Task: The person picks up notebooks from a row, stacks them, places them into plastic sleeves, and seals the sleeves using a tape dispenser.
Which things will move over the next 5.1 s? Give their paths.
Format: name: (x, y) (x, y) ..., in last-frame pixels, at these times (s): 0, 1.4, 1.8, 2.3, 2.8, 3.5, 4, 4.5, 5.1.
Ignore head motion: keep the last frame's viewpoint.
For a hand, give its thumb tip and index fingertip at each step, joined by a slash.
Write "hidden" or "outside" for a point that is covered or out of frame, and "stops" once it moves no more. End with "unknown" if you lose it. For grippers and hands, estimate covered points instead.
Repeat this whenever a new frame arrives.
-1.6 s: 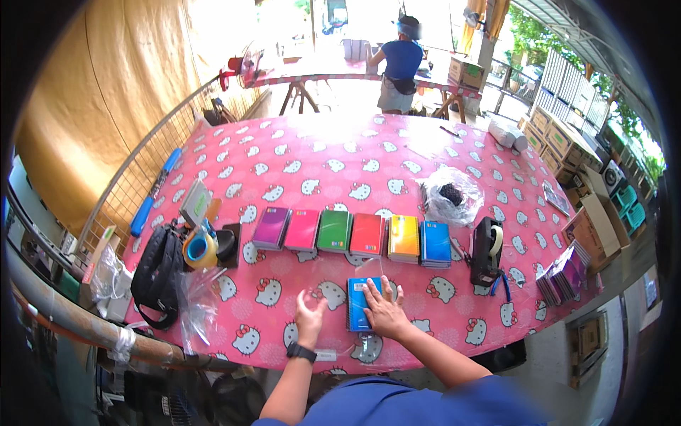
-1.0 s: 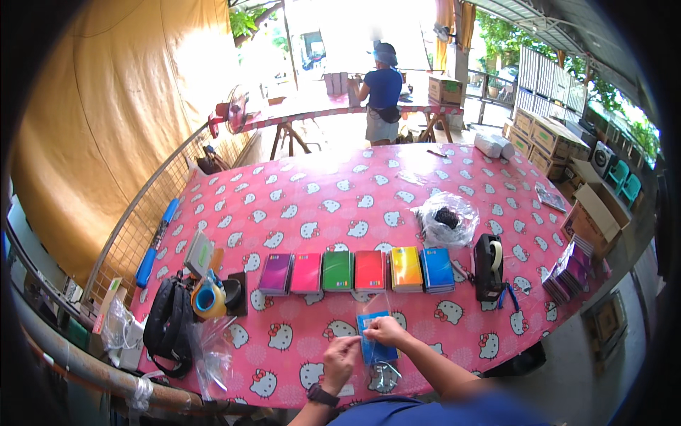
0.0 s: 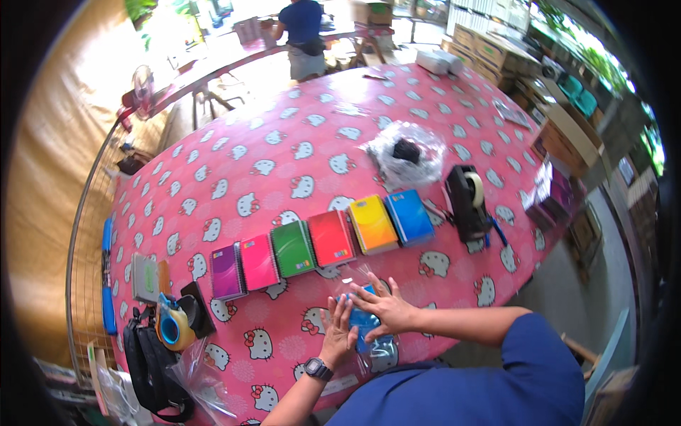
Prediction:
stack of spiral notebooks in clear plastic sleeve: (367, 319) (365, 314) (369, 317) (369, 313) (387, 307) (389, 315) stops
left hand: (359, 329)/(349, 300) (368, 324)/(356, 293) (375, 328)/(360, 292) (356, 344)/(345, 315) (391, 331)/(368, 293) (379, 350)/(370, 327) (380, 351)/(384, 323) (385, 352)/(395, 321) (382, 348)/(395, 318)
right hand: (368, 341)/(351, 295) (471, 236)/(475, 234) (355, 309)/(367, 294) (401, 325)/(390, 300) (400, 327)/(401, 284) (434, 328)/(410, 320) (431, 329)/(401, 335) (429, 331)/(396, 339) (399, 293)/(381, 285)

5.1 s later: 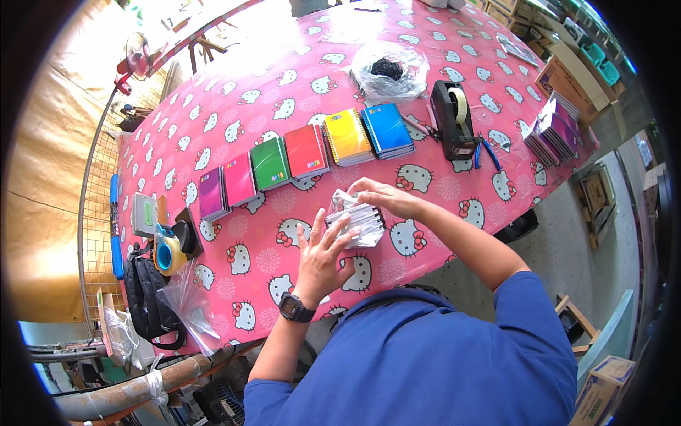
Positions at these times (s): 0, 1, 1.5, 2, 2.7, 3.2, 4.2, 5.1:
left hand: (350, 264)/(359, 230) (349, 269)/(358, 231) (348, 263)/(359, 224) (361, 238)/(329, 202) (349, 223)/(318, 199) (378, 259)/(361, 226) (375, 266)/(368, 224) (370, 247)/(336, 198)
right hand: (361, 202)/(348, 196) (403, 166)/(405, 173) (396, 217)/(406, 191) (363, 204)/(360, 201) (354, 232)/(364, 212) (420, 147)/(419, 147) (358, 219)/(370, 198) (383, 249)/(376, 212)

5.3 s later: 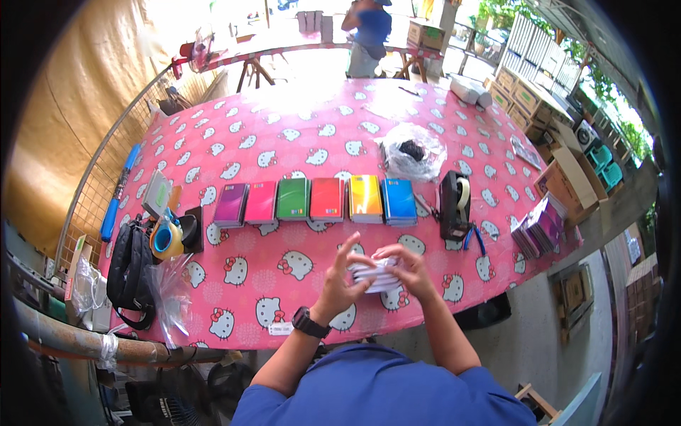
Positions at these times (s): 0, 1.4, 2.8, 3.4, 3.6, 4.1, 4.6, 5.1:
left hand: (373, 286)/(352, 232) (351, 303)/(375, 274) (349, 312)/(374, 275) (356, 268)/(350, 244) (362, 249)/(355, 221) (364, 268)/(364, 245) (367, 286)/(370, 276) (371, 265)/(352, 230)
right hand: (386, 275)/(383, 251) (398, 299)/(369, 288) (365, 273)/(380, 261) (382, 271)/(387, 250) (372, 262)/(370, 254) (377, 268)/(371, 251) (377, 291)/(376, 278) (371, 267)/(381, 265)

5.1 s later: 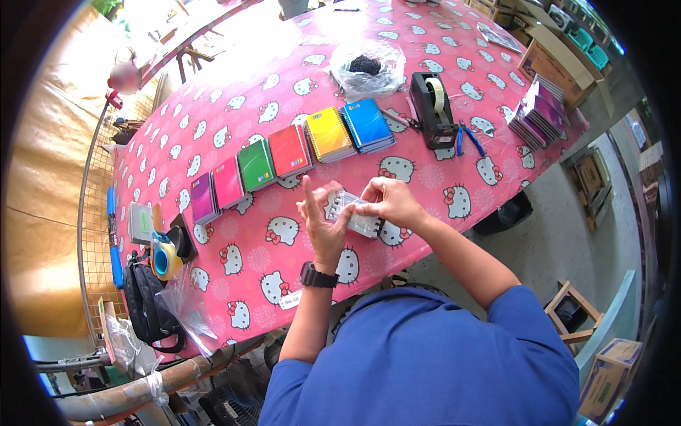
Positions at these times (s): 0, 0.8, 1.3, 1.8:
left hand: (356, 207)/(320, 178) (375, 257)/(366, 217) (374, 257)/(369, 216) (379, 249)/(379, 207)
right hand: (356, 210)/(368, 203) (441, 121)/(444, 124) (365, 188)/(374, 190) (366, 209)/(374, 196)

